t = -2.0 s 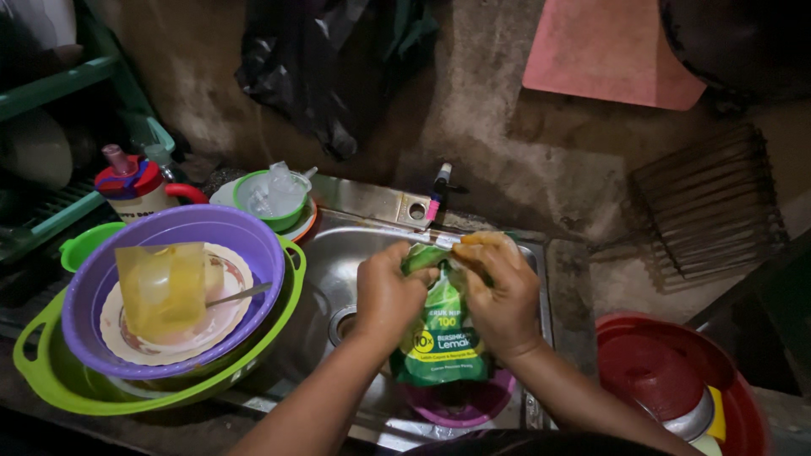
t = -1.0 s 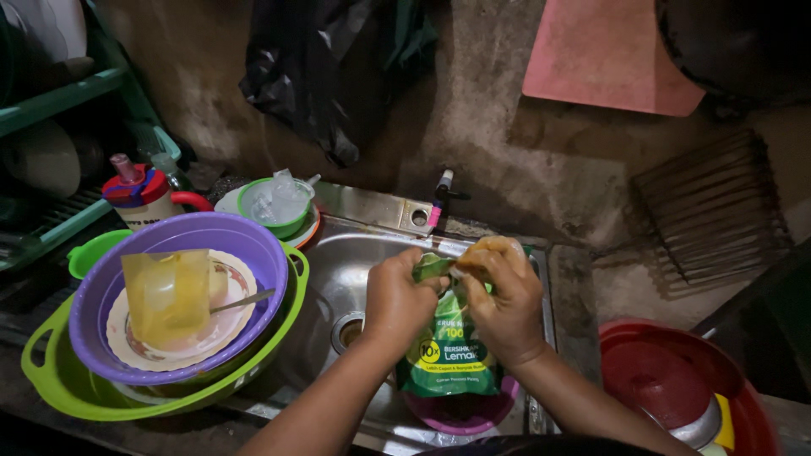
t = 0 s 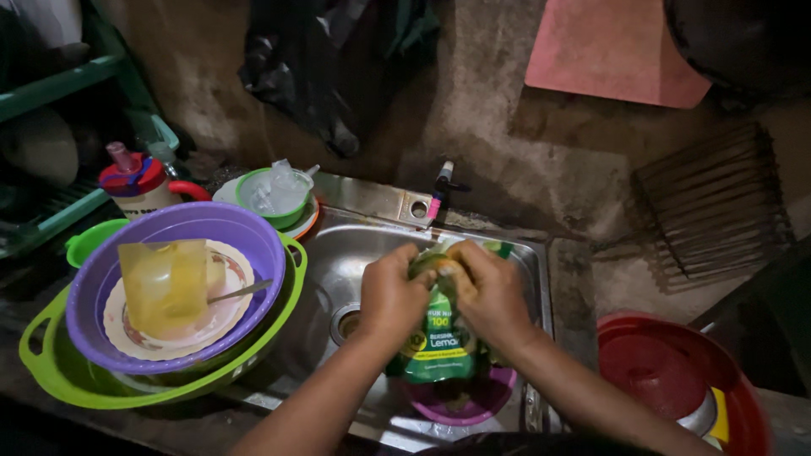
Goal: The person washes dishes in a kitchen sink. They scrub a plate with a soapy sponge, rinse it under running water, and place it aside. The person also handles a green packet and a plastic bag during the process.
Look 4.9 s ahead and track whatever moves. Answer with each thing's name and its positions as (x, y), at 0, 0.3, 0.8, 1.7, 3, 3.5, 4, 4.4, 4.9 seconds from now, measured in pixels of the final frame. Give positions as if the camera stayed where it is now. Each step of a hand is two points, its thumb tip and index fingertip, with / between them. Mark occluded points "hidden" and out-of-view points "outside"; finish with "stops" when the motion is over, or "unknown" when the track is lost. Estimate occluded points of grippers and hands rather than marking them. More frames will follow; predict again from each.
green dish soap pouch: (438, 323) (437, 311) (422, 251) (453, 265) (448, 268) (424, 268) (403, 264) (386, 235) (377, 282)
left hand: (431, 274)/(419, 268) (420, 251)/(421, 258) (401, 219)/(401, 199) (436, 238)/(438, 240) (437, 242)/(445, 232) (416, 244)/(425, 236) (390, 209)/(397, 203) (342, 254)/(396, 280) (311, 265)/(373, 267)
right hand: (451, 265)/(451, 260) (440, 278)/(425, 258) (440, 249)/(434, 234) (472, 206)/(469, 183) (460, 212)/(463, 209) (447, 237)/(438, 222) (417, 246)/(409, 237) (410, 209)/(406, 201) (420, 303)/(408, 287)

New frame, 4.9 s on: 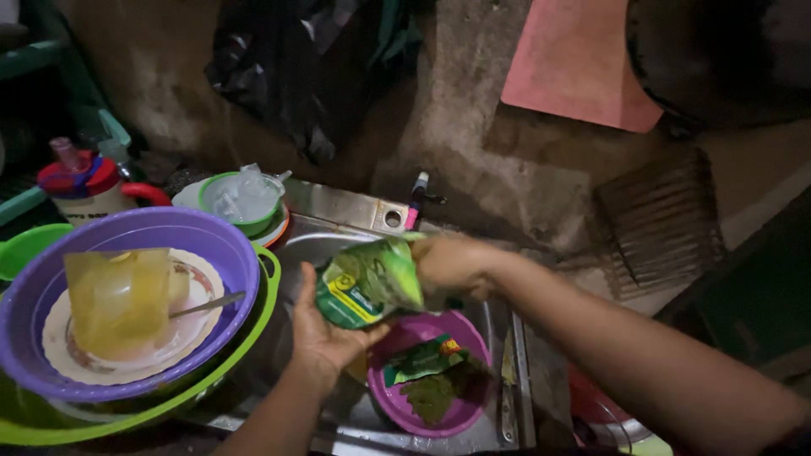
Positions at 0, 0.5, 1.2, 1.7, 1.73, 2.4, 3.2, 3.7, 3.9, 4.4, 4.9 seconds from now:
green dish soap pouch: (370, 281) (408, 318) (412, 322) (421, 320) (424, 319) (383, 300) (383, 312) (384, 314) (383, 312) (410, 297) (420, 294)
left hand: (303, 263)/(363, 266) (343, 274)/(388, 285) (374, 285)/(393, 285) (377, 277)/(398, 280) (381, 278)/(402, 283) (336, 282)/(361, 282) (340, 291)/(324, 311) (342, 286)/(347, 299) (349, 282)/(346, 299) (402, 272)/(369, 273) (423, 274)/(390, 270)
right hand: (415, 302)/(401, 287) (384, 360)/(368, 348) (387, 356)/(373, 346) (387, 347)/(372, 338) (386, 347)/(372, 338) (448, 305)/(448, 302) (422, 314)/(413, 309) (421, 320)/(413, 321) (425, 325)/(411, 327) (425, 331)/(415, 341) (434, 347)/(421, 346)

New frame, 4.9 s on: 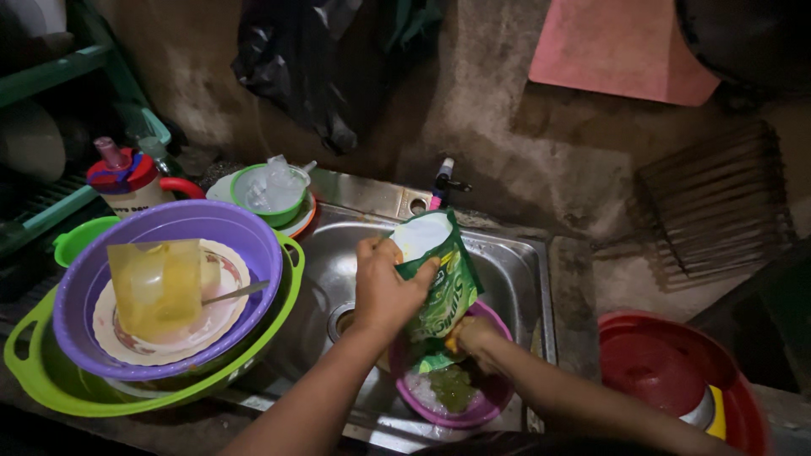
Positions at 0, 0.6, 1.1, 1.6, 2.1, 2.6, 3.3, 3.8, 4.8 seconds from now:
green dish soap pouch: (437, 281) (439, 287) (438, 287) (436, 287) (414, 284) (355, 271) (415, 273) (418, 288) (408, 244)
left hand: (432, 263)/(401, 258) (436, 267)/(405, 259) (437, 271)/(405, 265) (437, 273)/(407, 263) (389, 255)/(361, 262) (313, 287)/(356, 279) (360, 254)/(385, 266) (382, 241)/(359, 252) (419, 219)/(402, 210)
right hand: (455, 333)/(442, 331) (457, 333)/(450, 331) (447, 323)/(439, 322) (449, 324)/(440, 320) (444, 303)/(436, 297) (388, 324)/(349, 314) (386, 298)/(375, 287) (443, 334)/(432, 327) (426, 236)/(419, 231)

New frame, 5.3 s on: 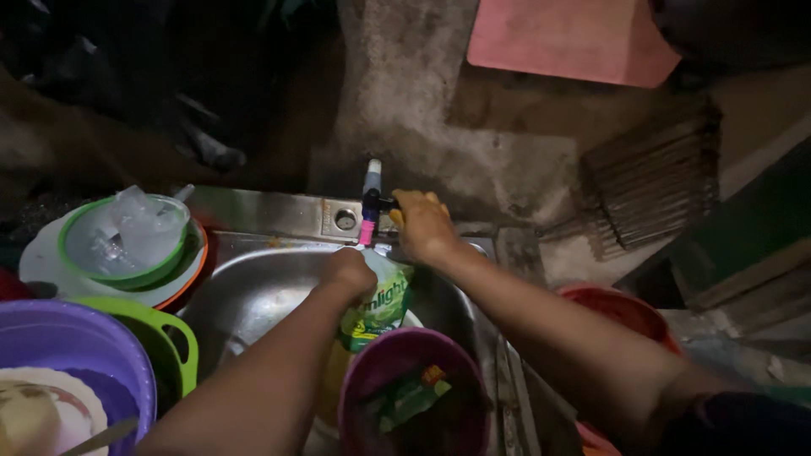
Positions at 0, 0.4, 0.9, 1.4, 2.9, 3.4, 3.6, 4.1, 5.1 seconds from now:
green dish soap pouch: (378, 300) (381, 298) (378, 301) (373, 304) (387, 385) (359, 371) (367, 370) (387, 356) (387, 358)
black tap handle: (389, 203) (386, 208) (386, 209) (396, 201) (388, 228) stops
left hand: (364, 290)/(361, 291) (366, 284)/(364, 284) (366, 280)/(361, 273) (358, 283)/(359, 278) (263, 357)/(316, 330) (258, 339)/(299, 318) (275, 337)/(314, 319) (288, 339)/(347, 321) (326, 326)/(342, 323)
right hand: (393, 213)/(394, 193) (390, 215)/(398, 211) (389, 219)/(395, 215) (408, 201)/(416, 198) (318, 431)/(308, 431) (331, 421)/(323, 421) (320, 433)/(313, 433) (344, 378)/(334, 380) (349, 386)/(344, 387)

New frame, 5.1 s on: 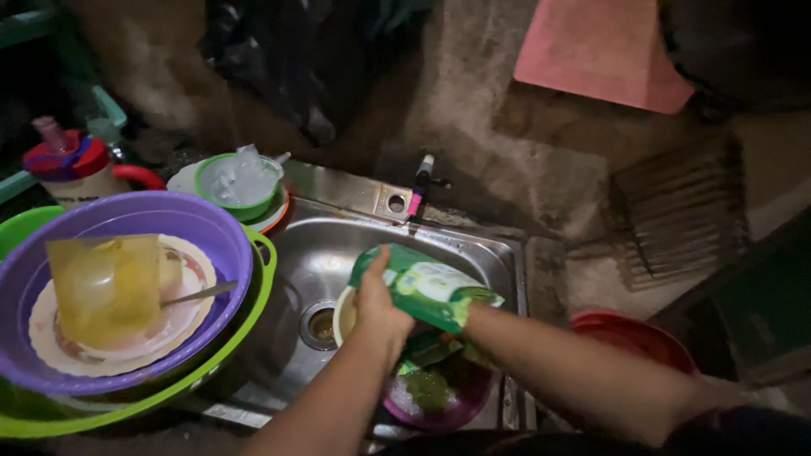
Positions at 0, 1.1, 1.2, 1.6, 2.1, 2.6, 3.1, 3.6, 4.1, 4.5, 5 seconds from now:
green dish soap pouch: (422, 288) (377, 288) (387, 297) (408, 287) (432, 284) (439, 284) (440, 288) (402, 272) (451, 8) outside outside
black plastic bag: (286, 61) (286, 61) (286, 61) (286, 61) (286, 61) (286, 61) (286, 61) (286, 61) (286, 61) outside outside
left hand: (382, 252)/(392, 258) (343, 260)/(341, 256) (357, 266)/(346, 259) (404, 265)/(383, 249) (441, 293)/(424, 275) (443, 304)/(427, 283) (444, 309)/(433, 285) (391, 243)/(377, 247) outside/(341, 8) outside outside
right hand: (390, 297)/(385, 301) (450, 288)/(437, 290) (448, 288)/(427, 288) (437, 301)/(418, 300) (437, 306)/(426, 308) (440, 302)/(428, 305) (436, 299)/(427, 305) (440, 272)/(423, 279) (479, 15)/(472, 11) outside outside

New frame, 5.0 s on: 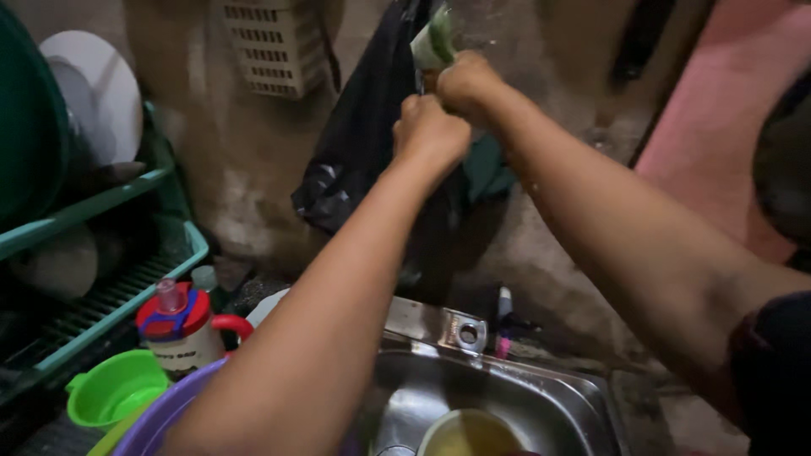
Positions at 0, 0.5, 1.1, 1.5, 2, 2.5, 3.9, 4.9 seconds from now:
green dish soap pouch: (433, 42) (443, 113) hidden hidden hidden hidden hidden hidden
magenta plastic bowl: outside outside outside outside outside outside (475, 433) outside
cream bowl: (469, 441) (469, 441) (469, 441) (469, 441) (469, 441) (469, 441) outside outside
green scouring pad: outside outside outside outside outside outside (452, 455) outside
green packet strip: outside outside outside outside outside outside (444, 419) (469, 442)
black plastic bag: (378, 152) (381, 154) (407, 268) stops
left hand: (453, 116)/(428, 108) (458, 136)/(432, 121) (375, 355)/(384, 338) (400, 455)/(400, 448) outside outside outside outside
right hand: (434, 87)/(442, 82) (433, 166)/(438, 159) (494, 374)/(488, 360) outside outside outside outside outside

